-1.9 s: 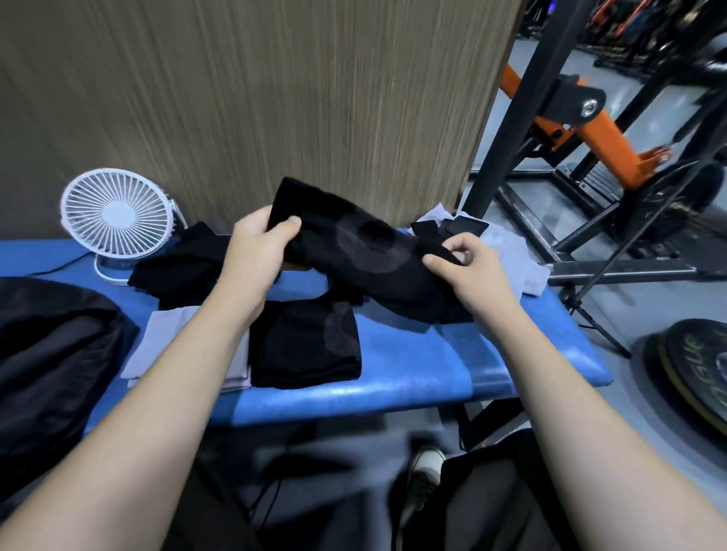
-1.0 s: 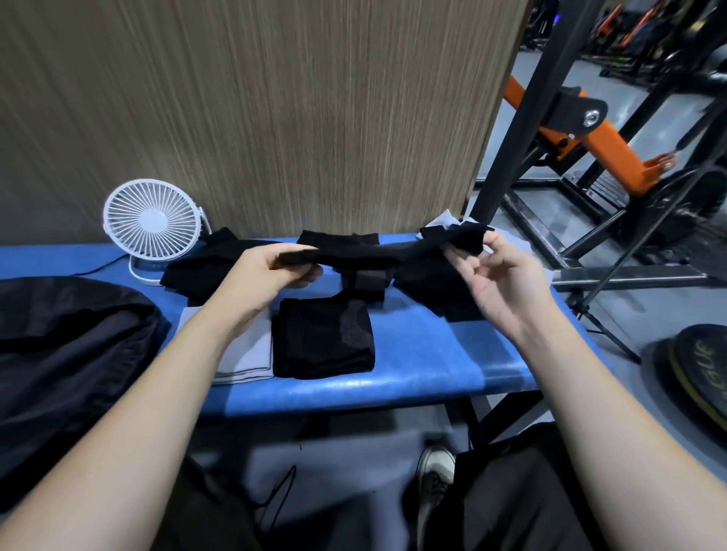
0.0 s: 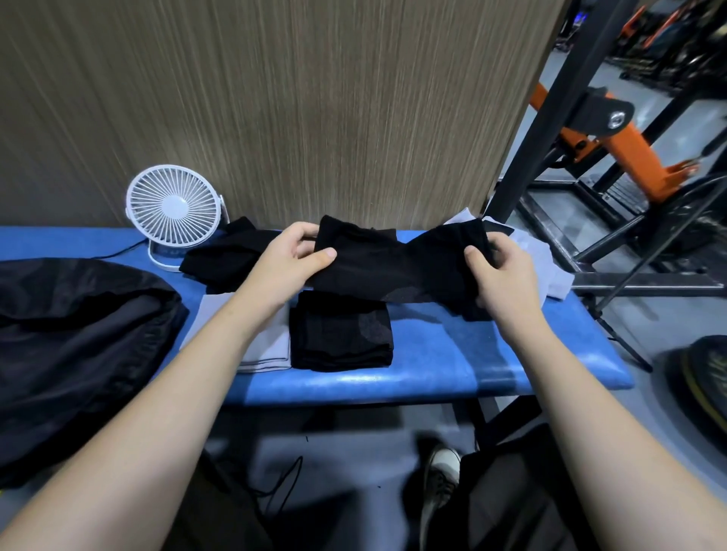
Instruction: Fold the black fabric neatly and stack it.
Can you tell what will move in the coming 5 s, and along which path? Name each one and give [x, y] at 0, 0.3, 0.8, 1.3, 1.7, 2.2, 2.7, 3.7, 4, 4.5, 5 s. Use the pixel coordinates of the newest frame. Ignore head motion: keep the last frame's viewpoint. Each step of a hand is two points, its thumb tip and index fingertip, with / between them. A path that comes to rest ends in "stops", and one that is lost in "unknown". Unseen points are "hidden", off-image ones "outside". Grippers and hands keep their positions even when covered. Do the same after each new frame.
black knee sleeve with gray ring: [398, 261] [399, 273] [368, 264] [352, 299] [347, 316] [348, 325] stops
black knee sleeve with gray ring: [227, 257] [227, 257] [227, 257] [227, 257] [227, 257] [227, 257] [227, 257] [227, 257] [226, 241] [217, 222] [266, 215]
left hand: [332, 254]/[333, 240] [377, 269]/[377, 249] [343, 248]/[350, 245] [317, 284]/[314, 271] [314, 292]/[311, 282] [339, 319]/[338, 283] [341, 320]/[338, 283] [190, 258]/[172, 248] [211, 265]/[180, 270] [184, 246]/[177, 235] [202, 244]/[215, 226]
right hand: [472, 245]/[466, 249] [420, 249]/[423, 240] [399, 260]/[405, 233] [389, 294]/[375, 260] [376, 297]/[377, 266] [351, 335]/[346, 295] [353, 332]/[348, 294] [319, 268]/[314, 247] [313, 260]/[297, 242] [315, 215]/[318, 214] [377, 192]/[356, 158]

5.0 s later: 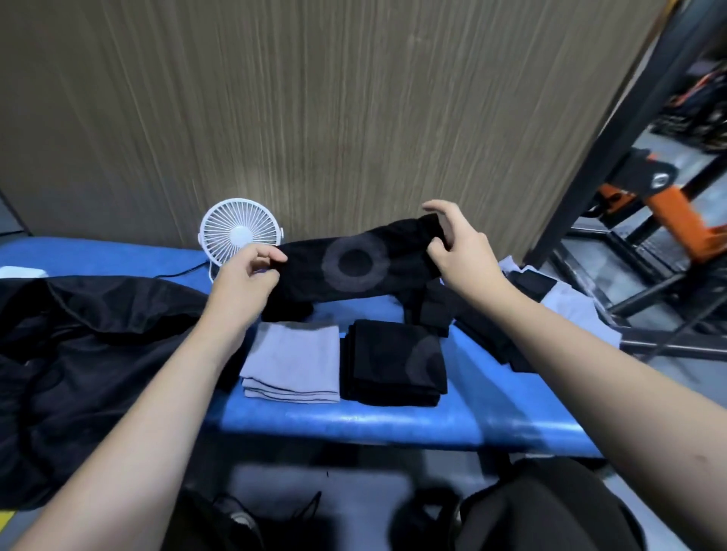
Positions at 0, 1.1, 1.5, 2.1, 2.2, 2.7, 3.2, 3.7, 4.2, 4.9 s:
black knee sleeve with gray ring: [356, 264] [389, 315] [426, 335] [395, 358] [385, 366] [378, 359] [370, 359] [366, 357] [375, 360] [392, 370]
black knee sleeve with gray ring: [290, 311] [290, 311] [290, 311] [290, 311] [290, 311] [290, 311] [290, 311] [290, 311] [290, 311] [299, 270]
left hand: [270, 276]/[285, 261] [344, 298]/[352, 290] [359, 323]/[371, 322] [368, 338]/[372, 328] [363, 333]/[369, 325] [370, 337]/[354, 312] [360, 334]/[369, 302] [359, 335]/[366, 309] [370, 319]/[377, 309] [312, 293]/[311, 285]
right hand: [438, 242]/[422, 209] [469, 280]/[444, 263] [515, 302]/[494, 307] [411, 312]/[397, 304] [380, 329]/[371, 319] [395, 348]/[386, 337] [396, 365]/[389, 351] [397, 372]/[390, 356] [397, 360]/[388, 343] [376, 305]/[374, 312]

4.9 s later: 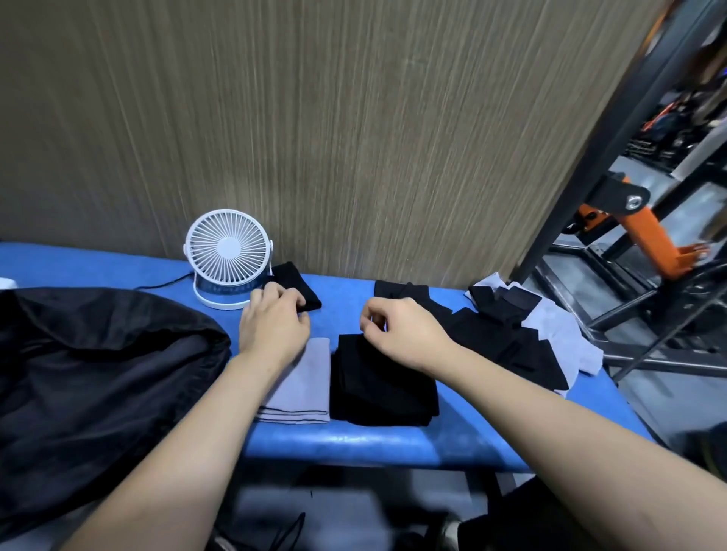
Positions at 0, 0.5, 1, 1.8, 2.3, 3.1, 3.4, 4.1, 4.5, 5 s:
black knee sleeve with gray ring: [291, 286] [280, 294] [300, 291] [423, 340] [438, 369] [370, 376] [379, 375] [376, 377] [353, 372] [344, 372]
left hand: [301, 308]/[300, 299] [276, 311]/[275, 312] [280, 295]/[274, 277] [365, 332]/[350, 323] [377, 358]/[369, 347] [343, 340]/[360, 329] [367, 346]/[355, 323] [369, 366]/[378, 342] [342, 364]/[357, 339] [331, 362]/[353, 346]
right hand: [367, 321]/[365, 328] [295, 306]/[272, 282] [337, 272]/[332, 269] [503, 312]/[487, 279] [528, 354]/[502, 358] [344, 349]/[360, 295] [384, 333]/[377, 319] [379, 406]/[387, 347] [353, 405]/[363, 342] [341, 402]/[355, 340]

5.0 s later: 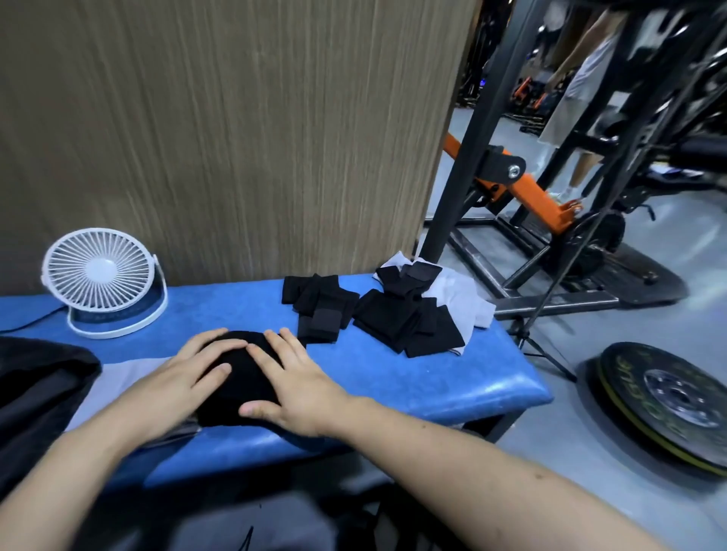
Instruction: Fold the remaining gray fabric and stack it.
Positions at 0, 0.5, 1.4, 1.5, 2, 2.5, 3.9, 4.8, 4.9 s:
black knee sleeve with gray ring: [241, 375] [251, 363] stops
gray fabric sleeve: [457, 295] [457, 295] [457, 295] [458, 305] [449, 332] [417, 357] [395, 373] [336, 324] [309, 320]
left hand: [227, 368]/[248, 347] [305, 338]/[307, 305] [444, 365]/[440, 348] [441, 363]/[435, 343] [435, 374]/[421, 329] [376, 368]/[389, 371] [367, 367]/[366, 360] [306, 335]/[313, 321] [271, 329]/[271, 315]
right hand: [243, 405]/[255, 341] [367, 349]/[363, 336] [466, 344]/[466, 343] [464, 347]/[467, 350] [483, 348]/[478, 342] [433, 387]/[428, 364] [413, 354]/[414, 332] [364, 325]/[364, 287] [338, 320]/[331, 288]

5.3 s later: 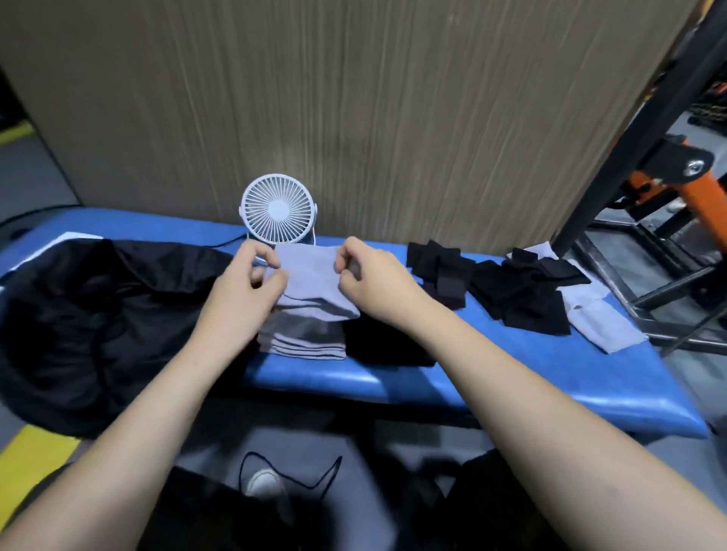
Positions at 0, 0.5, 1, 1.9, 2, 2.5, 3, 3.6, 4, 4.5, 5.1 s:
gray fabric sleeve: [311, 281] [289, 307] [287, 312] [303, 312] stops
gray fabric sleeve: [603, 325] [603, 325] [603, 325] [576, 320] [574, 320] [570, 339] [578, 367] [557, 342] [525, 361] [509, 364] [491, 359]
left hand: [284, 274]/[275, 267] [265, 305]/[270, 298] [266, 317]/[277, 311] [540, 331]/[547, 329] [559, 339]/[563, 333] [562, 346]/[580, 325] [564, 343]/[576, 340] [523, 305]/[512, 304] [462, 375]/[481, 376] [493, 390]/[500, 371] [469, 380]/[485, 359]
right hand: [351, 273]/[342, 270] [311, 283]/[313, 285] [308, 313]/[312, 297] [613, 360]/[622, 341] [617, 362]/[622, 343] [613, 360]/[606, 362] [656, 432]/[646, 426] [668, 387]/[649, 382] [631, 373]/[610, 365] [571, 368]/[555, 366] [534, 364]/[524, 349]

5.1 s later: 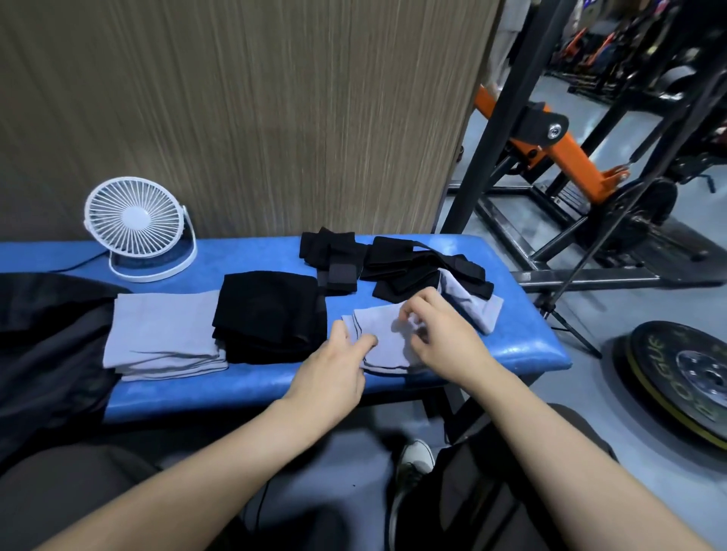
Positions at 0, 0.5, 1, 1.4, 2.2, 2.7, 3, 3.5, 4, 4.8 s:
gray fabric sleeve: [386, 336] [397, 342] [371, 302] [180, 280] [151, 324] [175, 319] stops
gray fabric sleeve: [470, 301] [470, 301] [470, 301] [470, 301] [470, 301] [470, 301] [470, 301] [469, 297] [462, 299] [477, 323]
left hand: [357, 363]/[372, 338] [388, 373]/[397, 347] [355, 303]/[345, 295] [153, 286]/[146, 276] [129, 325]/[136, 311] [161, 289]/[159, 280] [284, 258]/[288, 256] [433, 302]/[433, 299] [421, 306]/[416, 301] [421, 312]/[426, 315]
right hand: [417, 334]/[405, 322] [425, 354]/[407, 329] [388, 312]/[382, 290] [220, 279]/[197, 260] [166, 321]/[179, 309] [178, 316]/[190, 295] [321, 293]/[328, 276] [472, 329]/[480, 302] [489, 338]/[485, 326] [530, 353]/[522, 340]

